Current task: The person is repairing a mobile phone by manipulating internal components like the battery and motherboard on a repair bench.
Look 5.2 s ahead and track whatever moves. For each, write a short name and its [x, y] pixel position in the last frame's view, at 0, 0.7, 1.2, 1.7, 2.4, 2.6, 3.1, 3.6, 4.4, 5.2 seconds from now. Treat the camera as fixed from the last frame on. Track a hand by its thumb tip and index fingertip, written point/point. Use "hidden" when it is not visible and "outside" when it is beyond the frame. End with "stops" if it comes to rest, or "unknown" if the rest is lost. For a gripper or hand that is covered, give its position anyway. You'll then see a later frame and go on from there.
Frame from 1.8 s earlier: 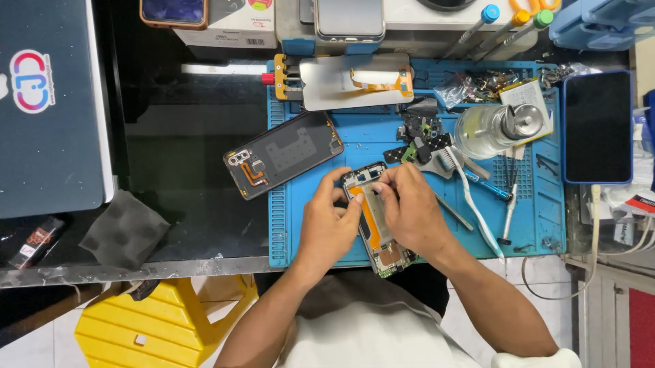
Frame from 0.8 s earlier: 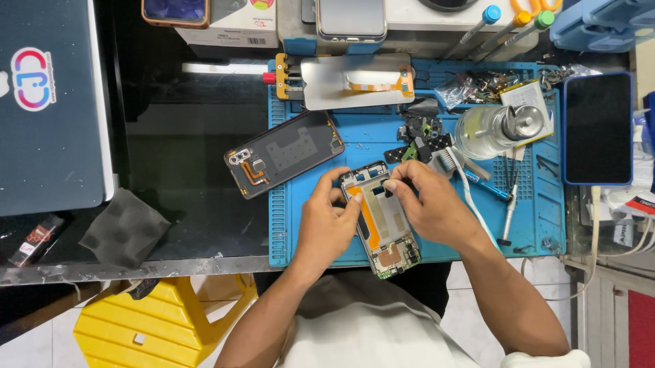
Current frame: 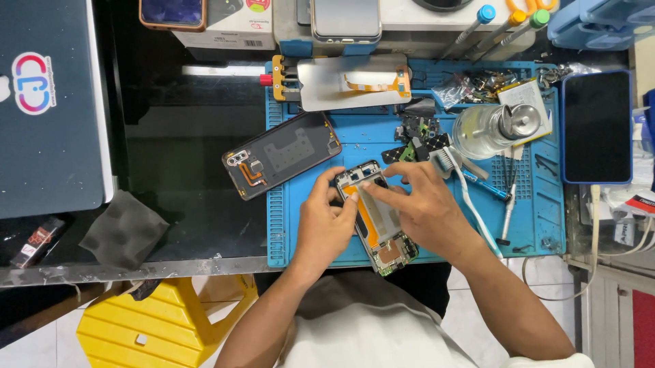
left hand: [353, 199]/[343, 170] [353, 200]/[344, 171] [352, 199]/[344, 170] [353, 199]/[344, 168] [354, 199]/[343, 168] [355, 199]/[343, 168] [356, 185]/[343, 171] [348, 178]/[357, 170] [364, 189]/[355, 175] [361, 186]/[350, 173]
right hand: [399, 187]/[368, 188] [383, 183]/[386, 181] [384, 183]/[388, 186] [387, 183]/[394, 188] [393, 184]/[396, 188] [391, 181]/[393, 186] [387, 178]/[387, 183] [386, 189]/[370, 190] [380, 182]/[374, 188] [384, 184]/[379, 189]

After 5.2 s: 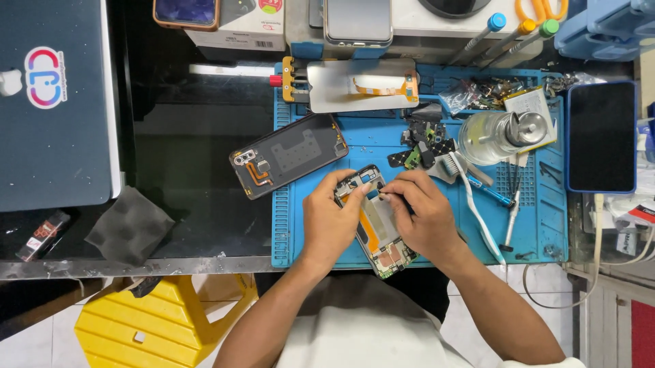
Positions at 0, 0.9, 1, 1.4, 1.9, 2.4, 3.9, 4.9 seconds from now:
right hand: [389, 187]/[385, 193] [390, 199]/[390, 200] [392, 201]/[391, 202] [393, 204]/[392, 204] [396, 211]/[395, 209] [397, 213]/[396, 213] [399, 215]/[399, 215] [401, 229]/[401, 229]

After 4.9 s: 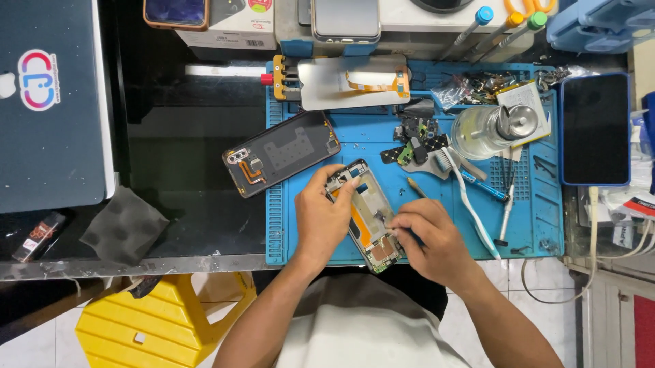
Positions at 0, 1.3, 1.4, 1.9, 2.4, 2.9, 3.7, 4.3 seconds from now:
opened phone chassis with orange flex cable: [365, 216] [361, 218] [362, 218] [362, 220] [352, 207] [366, 217] [361, 212] [372, 200]
left hand: [356, 184]/[346, 172] [346, 179]/[349, 160] [346, 177]/[352, 159] [344, 196]/[332, 139] [346, 182]/[344, 140] [393, 196]/[404, 173] [372, 254]/[388, 188] [348, 233]/[350, 183]
right hand: [393, 225]/[392, 225] [423, 185]/[429, 190] [422, 185]/[433, 189] [443, 172]/[436, 172] [457, 192]/[470, 172] [441, 198]/[454, 197] [395, 229]/[396, 211] [400, 221]/[408, 201]

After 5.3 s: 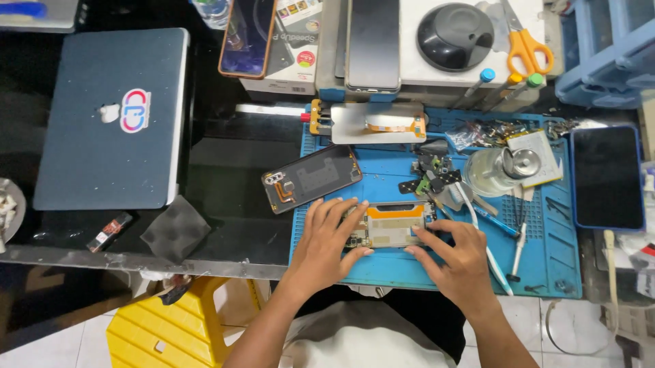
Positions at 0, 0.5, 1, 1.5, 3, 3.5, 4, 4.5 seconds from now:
left hand: [371, 250]/[366, 204] [369, 249]/[368, 202] [369, 250]/[366, 200] [370, 253]/[363, 200] outside [377, 252]/[363, 201] [369, 250]/[359, 196] [371, 250]/[359, 196]
right hand: [410, 249]/[416, 230] [414, 245]/[419, 227] [413, 246]/[421, 227] [417, 246]/[422, 226] [418, 242]/[425, 224] [423, 236]/[435, 214] [417, 239]/[426, 211] [381, 246]/[380, 209]

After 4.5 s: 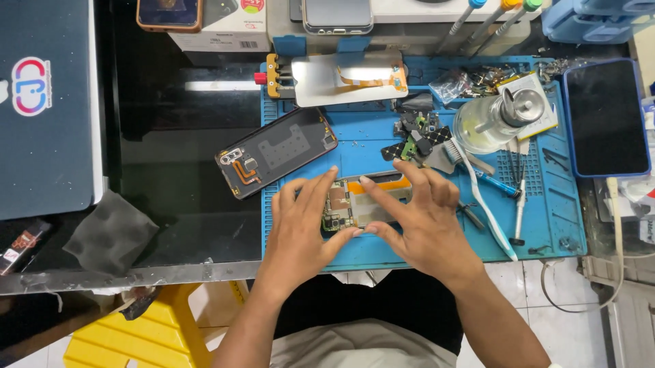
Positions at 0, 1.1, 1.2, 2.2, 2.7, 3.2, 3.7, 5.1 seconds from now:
slim gray-handled pry knife: [466, 212] [466, 212] [466, 212] [466, 212] [431, 170] [431, 189] [447, 203] [447, 202]
left hand: [356, 234]/[337, 171] [357, 236]/[337, 173] [357, 236]/[337, 173] [356, 235]/[337, 173] [355, 237]/[340, 175] [355, 237]/[342, 178] [355, 237]/[345, 180] [356, 236]/[345, 185]
right hand: [368, 228]/[363, 185] [384, 230]/[381, 185] [386, 229]/[384, 183] [407, 250]/[407, 201] [437, 185]/[436, 175] [444, 199]/[427, 187] [443, 210]/[425, 198] [443, 210]/[423, 195]

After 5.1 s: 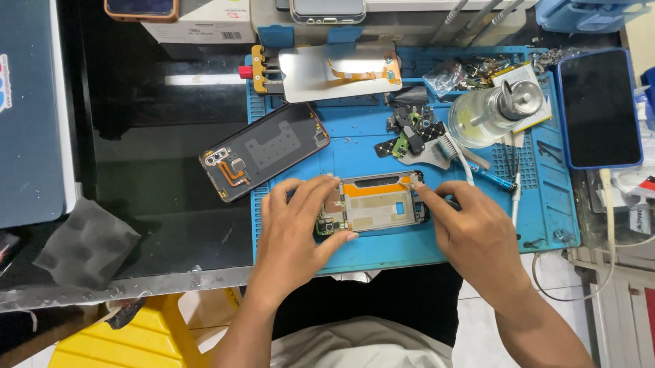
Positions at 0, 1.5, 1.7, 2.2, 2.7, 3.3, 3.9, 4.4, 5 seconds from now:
slim gray-handled pry knife: [444, 199] [443, 198] [442, 197] [444, 198] [444, 198] [446, 192] [447, 185] stops
right hand: [439, 206]/[418, 191] [444, 205]/[420, 190] [443, 204]/[421, 190] [440, 205]/[418, 191] [441, 206]/[421, 191] [444, 200]/[422, 187] [452, 192]/[422, 184] [446, 193]/[423, 183] [440, 192]/[421, 183]

